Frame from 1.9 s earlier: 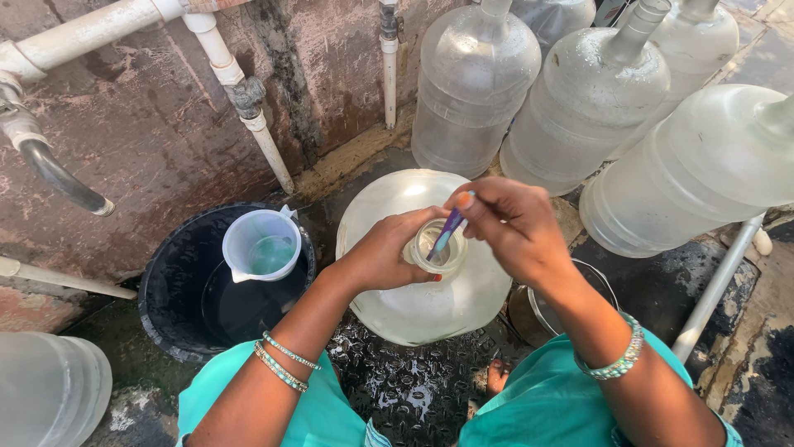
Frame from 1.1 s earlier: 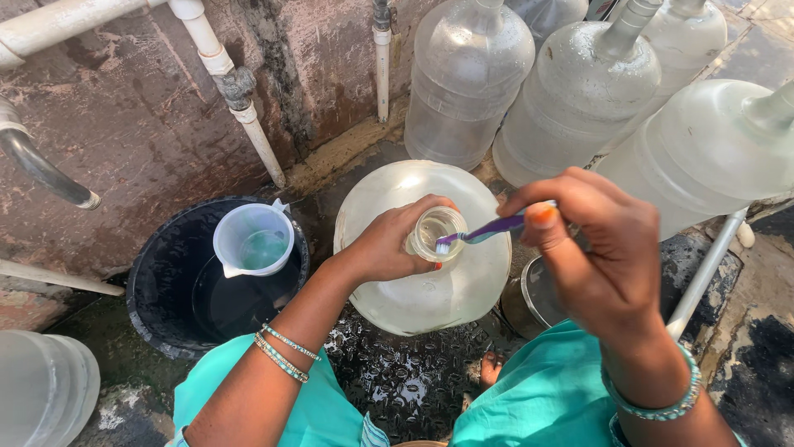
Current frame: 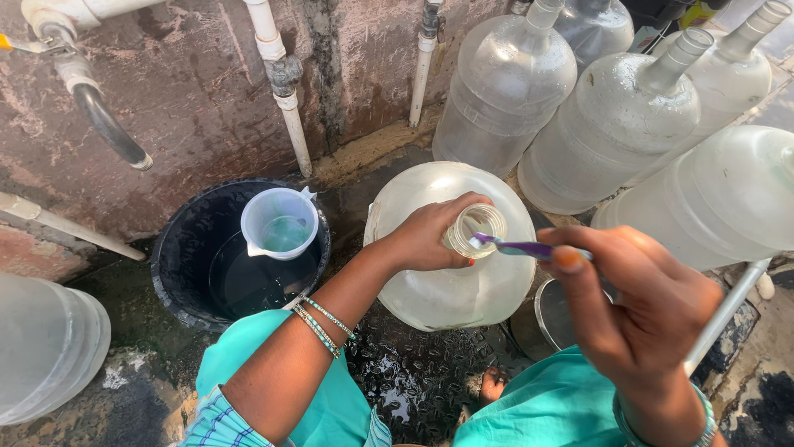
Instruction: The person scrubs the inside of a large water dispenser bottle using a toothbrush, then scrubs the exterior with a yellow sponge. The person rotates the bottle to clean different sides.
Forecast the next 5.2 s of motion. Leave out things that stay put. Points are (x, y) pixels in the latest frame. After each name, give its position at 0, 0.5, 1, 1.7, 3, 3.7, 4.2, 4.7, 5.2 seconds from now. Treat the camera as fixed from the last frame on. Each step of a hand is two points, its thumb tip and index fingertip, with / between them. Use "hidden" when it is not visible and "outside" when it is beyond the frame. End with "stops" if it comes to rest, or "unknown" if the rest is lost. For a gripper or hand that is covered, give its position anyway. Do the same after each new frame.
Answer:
purple and teal toothbrush: (526, 250) (532, 257) (529, 247) (493, 231) (484, 213) (535, 236) (524, 241) (528, 249) (559, 240)
left hand: (469, 267)/(492, 205) (463, 269)/(485, 209) (452, 272)/(478, 213) (452, 275)/(479, 215) (472, 247)/(463, 184) (449, 266)/(476, 204) (453, 268)/(481, 206) (448, 265)/(475, 208) (457, 267)/(481, 209)
right hand: (571, 250)/(564, 237) (581, 264)/(573, 249) (565, 241)/(552, 239) (504, 200)/(503, 207) (499, 193)/(492, 201) (594, 236)/(573, 230) (560, 236)/(550, 233) (565, 253)/(552, 244) (603, 225)/(577, 228)

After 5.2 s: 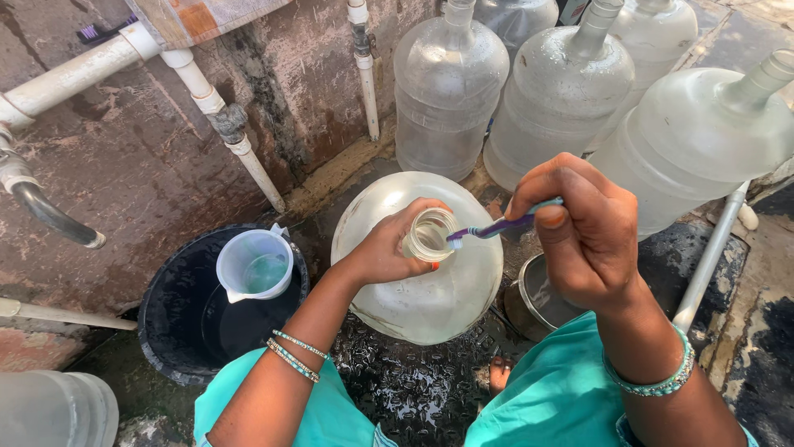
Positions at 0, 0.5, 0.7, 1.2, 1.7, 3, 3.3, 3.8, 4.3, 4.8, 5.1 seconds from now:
purple and teal toothbrush: (501, 225) (482, 217) (477, 230) (480, 229) (486, 219) (471, 218) (475, 237) (487, 227) (495, 229) (495, 245) (496, 240)
left hand: (435, 268)/(445, 208) (449, 255)/(439, 195) (440, 268)/(448, 209) (441, 262)/(442, 207) (439, 260)/(443, 203) (452, 255)/(445, 198) (450, 277)/(460, 214) (453, 267)/(462, 206) (457, 266)/(466, 205) (462, 276)/(477, 215) (460, 280)/(479, 223)
right hand: (534, 203)/(518, 209) (519, 183)/(503, 195) (507, 210)/(493, 216) (506, 219)/(498, 220) (520, 203)/(511, 206) (489, 188)/(483, 200) (496, 212)/(487, 222) (520, 196)/(506, 208) (539, 200)/(524, 212) (532, 233)/(527, 242) (532, 221)/(526, 225)

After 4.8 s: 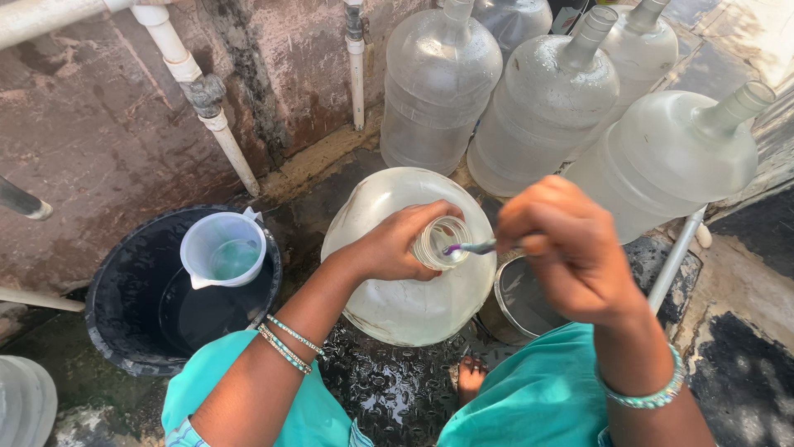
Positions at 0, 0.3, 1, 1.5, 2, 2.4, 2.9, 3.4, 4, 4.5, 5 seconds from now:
large clear water dispenser bottle with tap: (408, 258) (410, 258) (411, 263) (408, 248) (402, 258) (403, 254) (402, 254) (401, 250) (394, 240) (385, 234) (375, 224)
purple and teal toothbrush: (481, 247) (495, 243) hidden (460, 233) (508, 239) (529, 240) (517, 237) (545, 217) (548, 283) (542, 274) (542, 274)
left hand: (440, 275)/(460, 215) (438, 278)/(462, 223) (435, 285)/(463, 237) (448, 255)/(446, 195) (425, 289)/(455, 231) (427, 285)/(459, 228) (425, 285)/(458, 229) (424, 280)/(457, 224) (415, 263)/(443, 204) (402, 254)/(424, 199) (393, 232)/(401, 170)
right hand: (521, 238)/(513, 246) (521, 226)/(513, 230) (569, 224)/(544, 240) (457, 206)/(455, 217) (530, 218)/(507, 231) (599, 240)/(560, 251) (559, 231)/(529, 200) (660, 206)/(613, 218) (557, 255)/(562, 245) (537, 285)/(529, 271) (457, 193)/(440, 198)

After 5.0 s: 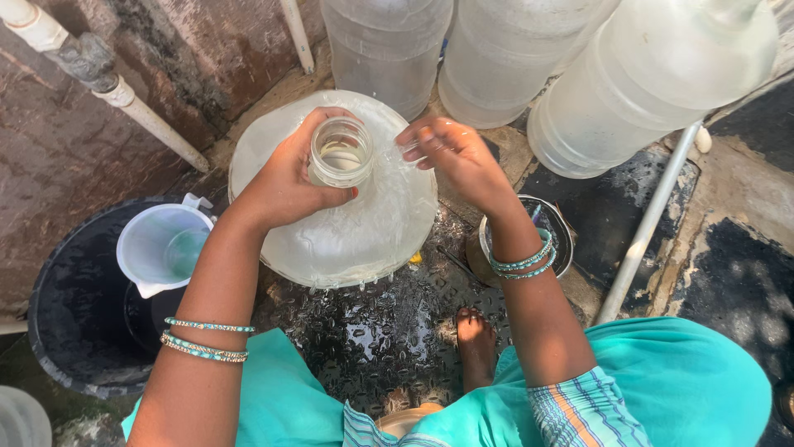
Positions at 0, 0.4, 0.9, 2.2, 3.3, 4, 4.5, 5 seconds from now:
large clear water dispenser bottle with tap: (335, 191) (336, 192) (332, 191) (349, 197) (320, 196) (330, 213) (330, 224) (311, 246)
yellow sponge: (416, 258) (421, 262) (425, 264) (531, 193) (341, 252) (360, 207) (340, 173) (336, 141)
left hand: (357, 197)/(354, 121) (361, 205)/(361, 127) (354, 200)/(351, 123) (378, 201)/(382, 126) (359, 156)/(325, 122) (346, 169)/(310, 149) (311, 156)/(283, 145) (261, 190)/(245, 174)
right hand: (425, 139)/(407, 146) (411, 264)/(412, 249) (416, 238)/(416, 240) (541, 185)/(537, 169) (330, 299)/(331, 250) (345, 256)/(352, 213) (337, 245)/(329, 183) (393, 153)/(356, 140)

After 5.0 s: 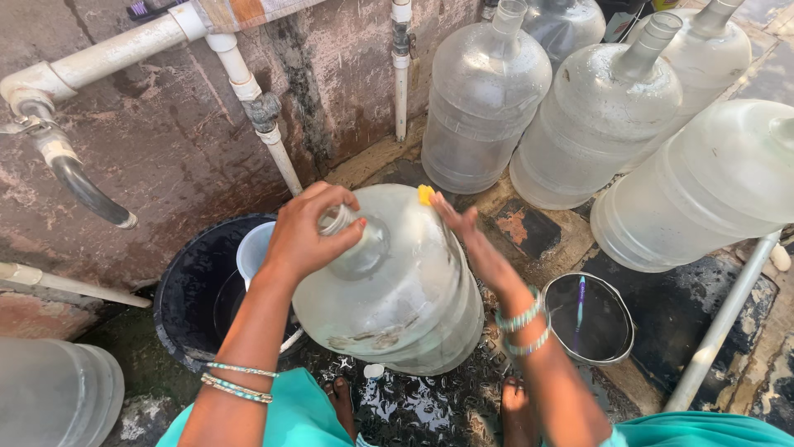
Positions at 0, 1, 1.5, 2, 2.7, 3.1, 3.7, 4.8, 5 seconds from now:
large clear water dispenser bottle with tap: (388, 279) (393, 255) (386, 276) (375, 271) (396, 265) (395, 265) (402, 260) (390, 254) (391, 250)
yellow sponge: (427, 196) (436, 270) (484, 301) (459, 267) (502, 278) (457, 240) (449, 245) (497, 274) (487, 268)
left hand: (361, 224)/(350, 209) (368, 183)/(354, 174) (366, 207)/(360, 195) (329, 203)/(322, 192) (326, 201)/(317, 191) (330, 195)/(323, 187) (342, 185)/(331, 177) (307, 187)/(297, 181) (309, 182)/(299, 178)
right hand: (474, 213)/(437, 200) (420, 325)/(446, 266) (508, 275)/(473, 282) (476, 279)/(464, 258) (545, 269)/(501, 266) (469, 288)/(465, 239) (463, 301)/(450, 241) (524, 281)/(497, 270) (494, 276)/(490, 259)

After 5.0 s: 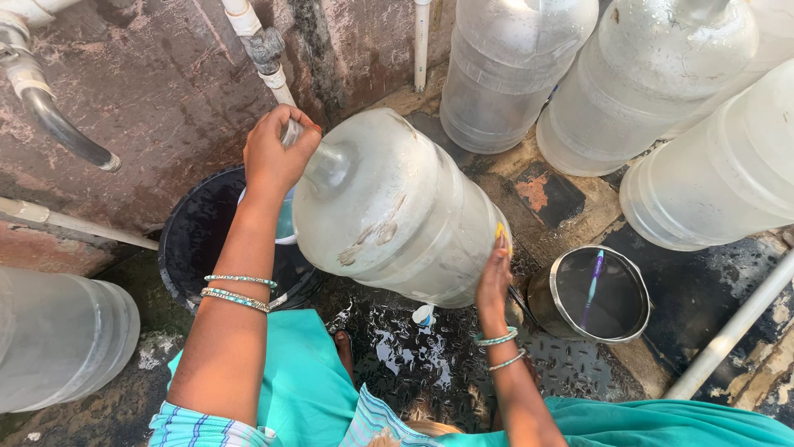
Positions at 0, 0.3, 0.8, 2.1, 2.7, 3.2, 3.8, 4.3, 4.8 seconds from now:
yellow sponge: (500, 233) (432, 229) hidden (515, 260) (506, 275) (482, 259) (443, 233) (584, 262) (574, 285)
left hand: (315, 132)/(305, 126) (317, 130)/(305, 125) (314, 129)/(303, 125) (301, 127)/(290, 126) (294, 122)/(281, 123) (288, 134)/(271, 139) (301, 132)/(279, 139) (311, 127)/(287, 134) (310, 128)/(288, 135)
right hand: (507, 242)/(505, 224) (416, 290)/(429, 232) (545, 261)/(480, 258) (517, 252)/(518, 247) (508, 260)/(516, 258) (553, 261)/(495, 244) (427, 259)/(448, 224) (588, 246)/(588, 247) (571, 272)/(578, 270)

